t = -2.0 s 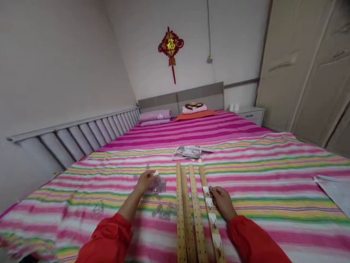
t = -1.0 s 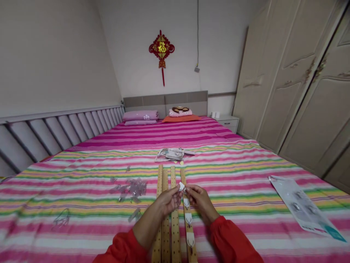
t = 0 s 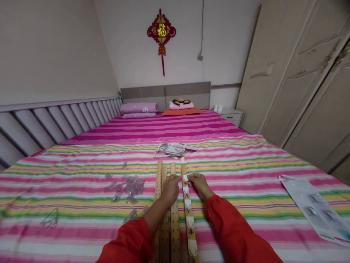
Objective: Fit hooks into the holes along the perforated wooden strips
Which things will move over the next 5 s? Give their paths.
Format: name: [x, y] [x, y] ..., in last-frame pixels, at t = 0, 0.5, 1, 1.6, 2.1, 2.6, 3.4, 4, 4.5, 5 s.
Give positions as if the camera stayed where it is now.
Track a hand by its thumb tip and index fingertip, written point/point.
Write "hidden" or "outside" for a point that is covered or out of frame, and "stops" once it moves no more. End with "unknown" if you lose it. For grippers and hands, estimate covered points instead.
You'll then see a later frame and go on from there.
perforated wooden strip with white hooks: [189, 212] [189, 212] [189, 212] [189, 212] [189, 212] [192, 216] [194, 223] [191, 224] stops
clear adhesive hook: hidden hidden hidden hidden hidden hidden hidden [144, 204] [175, 219] [185, 206]
left hand: [176, 183]/[183, 177] [177, 186]/[185, 178] [178, 188]/[185, 178] [177, 187]/[183, 175] [143, 231]/[150, 220] [126, 235]/[127, 225] [141, 210]/[143, 214] [137, 203]/[138, 203] [162, 213]/[163, 213] [177, 198]/[176, 201]
right hand: [186, 176]/[187, 178] [185, 176]/[189, 178] [185, 177]/[188, 179] [189, 178]/[191, 183] [190, 206]/[195, 207] [185, 225]/[191, 216] [187, 230]/[200, 211] [196, 222]/[198, 212] [187, 234]/[180, 219] [193, 209]/[193, 217]

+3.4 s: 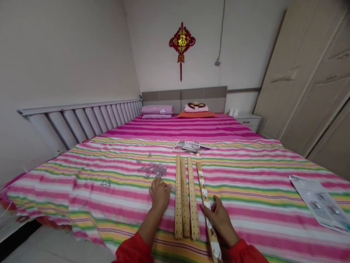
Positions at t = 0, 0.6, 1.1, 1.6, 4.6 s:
clear adhesive hook: hidden [171, 179] [195, 188] [203, 182] [199, 167]
left hand: [167, 185]/[168, 188] [167, 178]/[167, 178] [185, 185]/[186, 185] [197, 175]/[195, 179] [193, 171]/[200, 166]
right hand: [203, 202]/[213, 194] [210, 196]/[211, 193] [205, 195]/[200, 185] [209, 183]/[209, 190] [200, 166]/[205, 172]

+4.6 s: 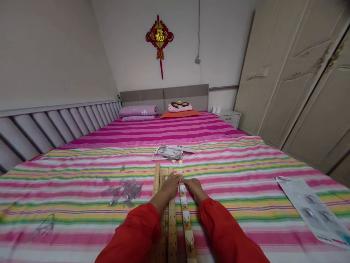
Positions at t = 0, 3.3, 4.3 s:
perforated wooden strip with white hooks: [186, 216] [290, 214] [297, 223]
right hand: [182, 178]/[188, 185] outside outside

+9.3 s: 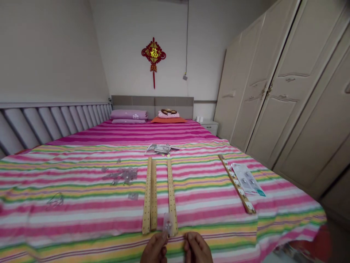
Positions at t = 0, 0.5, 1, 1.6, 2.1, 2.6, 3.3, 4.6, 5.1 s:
clear adhesive hook: [168, 224] [175, 235] [177, 237] [178, 230] [176, 226] stops
left hand: [167, 233]/[165, 237] [172, 243]/[169, 249] [176, 242]/[171, 252] [172, 242]/[173, 239] [167, 225]/[170, 229] [174, 218]/[173, 227] [176, 218]/[171, 231] [175, 205]/[176, 219] [156, 225]/[157, 227]
right hand: [190, 233]/[185, 238] [183, 232]/[182, 238] [181, 233]/[182, 240] [182, 224]/[184, 231] [178, 217]/[181, 222] [175, 216]/[179, 221] [175, 216]/[180, 220] [177, 222]/[179, 232] [182, 223]/[181, 237]

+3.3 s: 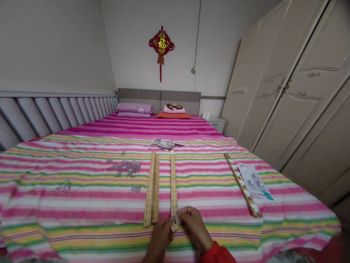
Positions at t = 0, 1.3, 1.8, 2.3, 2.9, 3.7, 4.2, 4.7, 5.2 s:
clear adhesive hook: [136, 189] [136, 189] [136, 189] [146, 191] [159, 193] [178, 189] [174, 198] stops
left hand: [177, 213]/[171, 224] [176, 200]/[176, 213] [157, 218]/[157, 219] [140, 190]/[139, 180] [154, 182]/[162, 182] [167, 183]/[170, 184] [164, 200]/[172, 193] stops
right hand: [176, 210]/[181, 215] [177, 217]/[179, 226] [182, 218]/[181, 231] [189, 214]/[188, 222] [179, 196]/[178, 205] [180, 188]/[184, 196] [178, 197]/[181, 203] stops

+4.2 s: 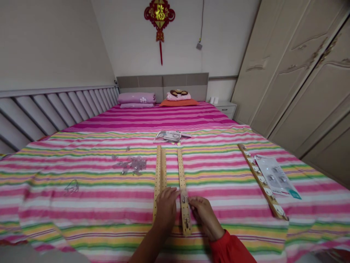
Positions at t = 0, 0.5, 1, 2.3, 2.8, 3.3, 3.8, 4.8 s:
clear adhesive hook: hidden hidden hidden hidden [134, 173] [134, 179] [147, 176] [183, 180]
left hand: [173, 201]/[181, 192] [174, 203]/[183, 192] [172, 202]/[183, 192] [144, 178]/[147, 174] [134, 175]/[136, 174] [129, 179]/[126, 179] [142, 176]/[140, 174] [180, 176]/[178, 173]
right hand: [188, 198]/[192, 205] [188, 198]/[192, 205] [188, 198]/[192, 205] [190, 193]/[194, 206] [190, 194]/[193, 206] [190, 195]/[194, 207] [190, 196]/[194, 207] [187, 186]/[189, 191]

